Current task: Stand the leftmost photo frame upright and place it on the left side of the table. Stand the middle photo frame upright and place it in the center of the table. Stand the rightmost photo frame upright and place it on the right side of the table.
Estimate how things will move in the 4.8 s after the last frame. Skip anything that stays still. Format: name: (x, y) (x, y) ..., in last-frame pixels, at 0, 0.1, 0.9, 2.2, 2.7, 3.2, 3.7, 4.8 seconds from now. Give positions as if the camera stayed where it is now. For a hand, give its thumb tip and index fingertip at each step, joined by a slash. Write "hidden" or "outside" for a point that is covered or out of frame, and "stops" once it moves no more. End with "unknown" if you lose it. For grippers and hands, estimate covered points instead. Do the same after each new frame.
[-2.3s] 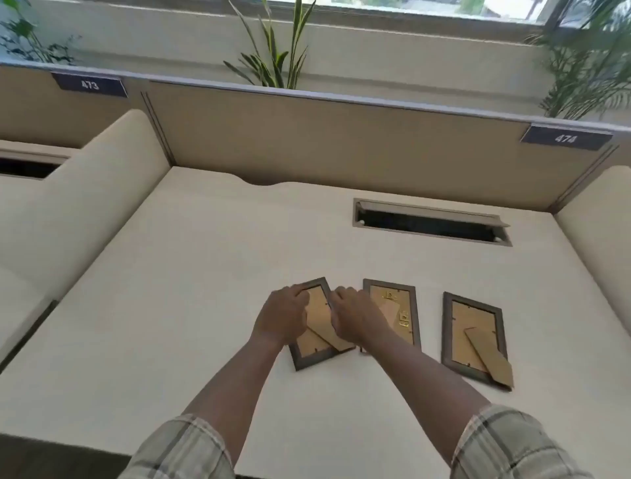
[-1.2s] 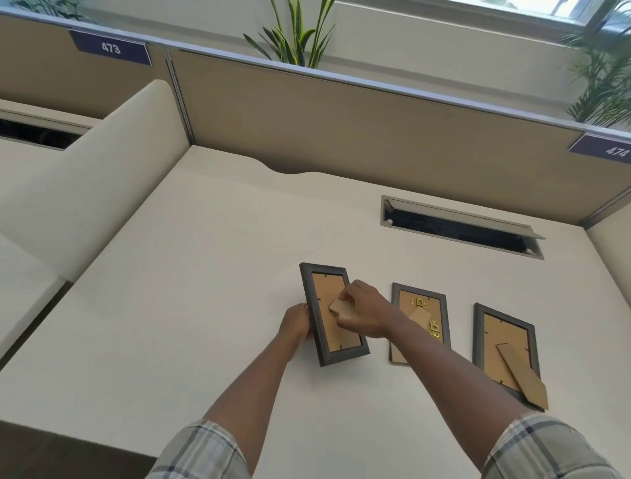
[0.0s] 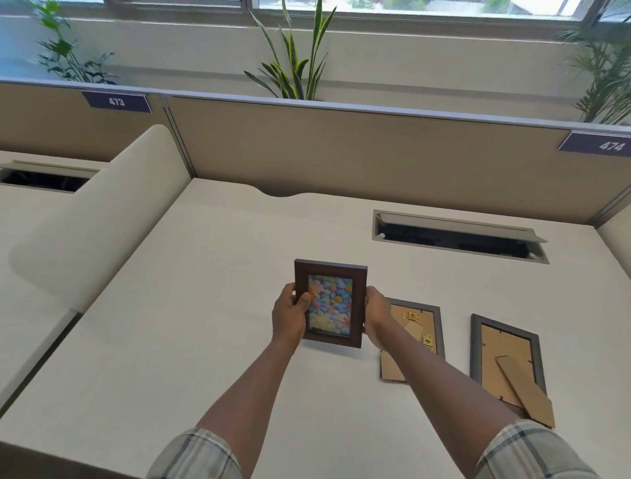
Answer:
black photo frame with flower vase picture: (412, 341) (412, 341) (412, 341) (453, 337) (439, 330) (430, 325) (422, 322) (421, 322)
black photo frame with birthday picture: (508, 366) (508, 366) (508, 366) (508, 366) (508, 366) (508, 366) (508, 366) (520, 376)
left hand: (306, 291)/(307, 288) (304, 295)/(305, 289) (350, 353)/(344, 352) (449, 335)/(444, 319) (422, 319)/(422, 317) (399, 304)/(419, 312) (383, 307)/(400, 315) (473, 363)/(472, 366)
right hand: (365, 291)/(345, 297) (364, 291)/(343, 297) (418, 332)/(407, 330) (449, 320)/(434, 324) (463, 313)/(453, 310) (456, 311)/(453, 308) (448, 310)/(444, 309) (520, 380)/(540, 384)

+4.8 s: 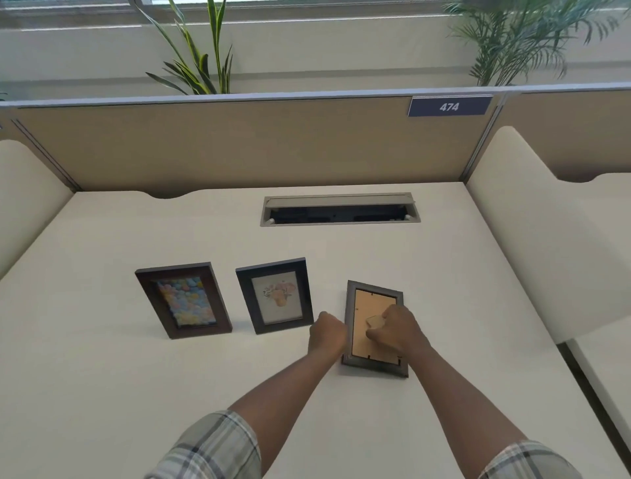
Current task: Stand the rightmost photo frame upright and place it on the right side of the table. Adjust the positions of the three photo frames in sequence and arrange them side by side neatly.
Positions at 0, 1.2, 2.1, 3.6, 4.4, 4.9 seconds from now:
brown photo frame with colorful picture: (184, 300) (184, 300) (184, 300) (181, 296) (111, 226) (109, 222)
black photo frame with birthday picture: (376, 328) (375, 297) (372, 301) stops
left hand: (329, 324)/(334, 327) (351, 294)/(350, 285) (340, 315)/(330, 306) (161, 313)/(171, 289) (103, 238)/(98, 224) (104, 233)/(96, 219)
right hand: (370, 332)/(387, 331) (410, 284)/(388, 285) (422, 306)/(417, 310) (207, 303)/(215, 296) (131, 228)/(137, 225) (129, 224)/(139, 221)

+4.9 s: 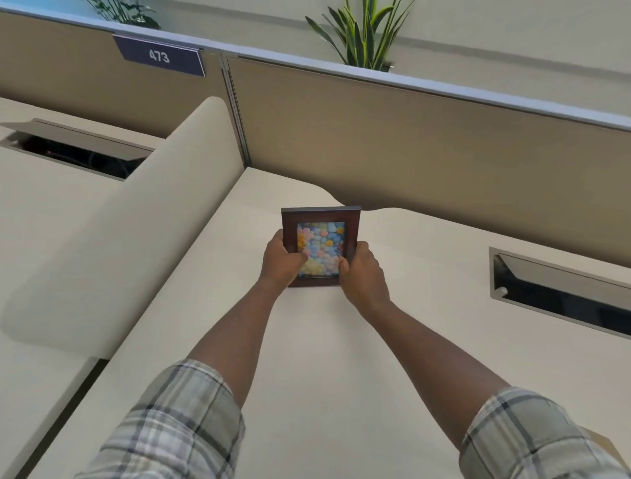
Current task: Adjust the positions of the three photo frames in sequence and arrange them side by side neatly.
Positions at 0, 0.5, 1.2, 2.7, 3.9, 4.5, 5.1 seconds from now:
black photo frame with flower vase picture: outside outside outside (421, 265) (399, 252) stops
left hand: (307, 257)/(299, 235) (322, 324)/(320, 306) outside (389, 279)/(377, 260) (381, 308)/(355, 275) (390, 318)/(370, 290) outside/(613, 463)
right hand: (342, 256)/(352, 252) (394, 326)/(400, 311) outside (445, 271)/(453, 270) (416, 289)/(419, 270) (426, 299)/(435, 280) outside

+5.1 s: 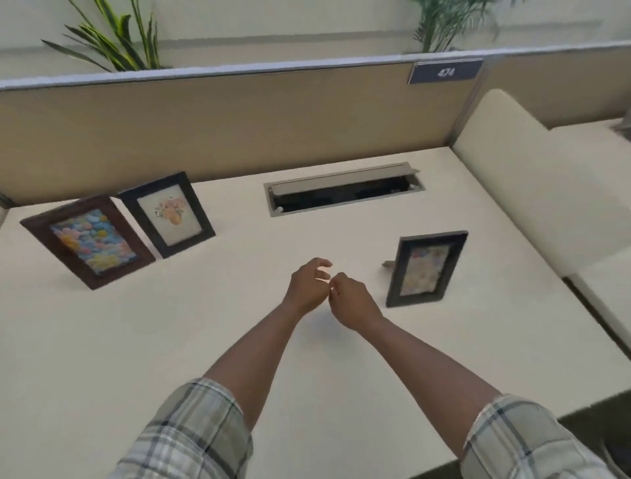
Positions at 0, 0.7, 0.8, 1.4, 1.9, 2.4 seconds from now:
black photo frame with birthday picture: (425, 270) (426, 269) (410, 265) (276, 201) (241, 182) (239, 188)
left hand: (327, 287)/(333, 269) (409, 272)/(405, 255) (393, 268)/(390, 253) (264, 237)/(252, 221) (246, 224)/(219, 207) (254, 236)/(221, 222)
right hand: (336, 290)/(334, 286) (442, 281)/(451, 274) (426, 272)/(435, 267) (294, 200)/(301, 199) (259, 179)/(267, 179) (261, 195)/(267, 192)

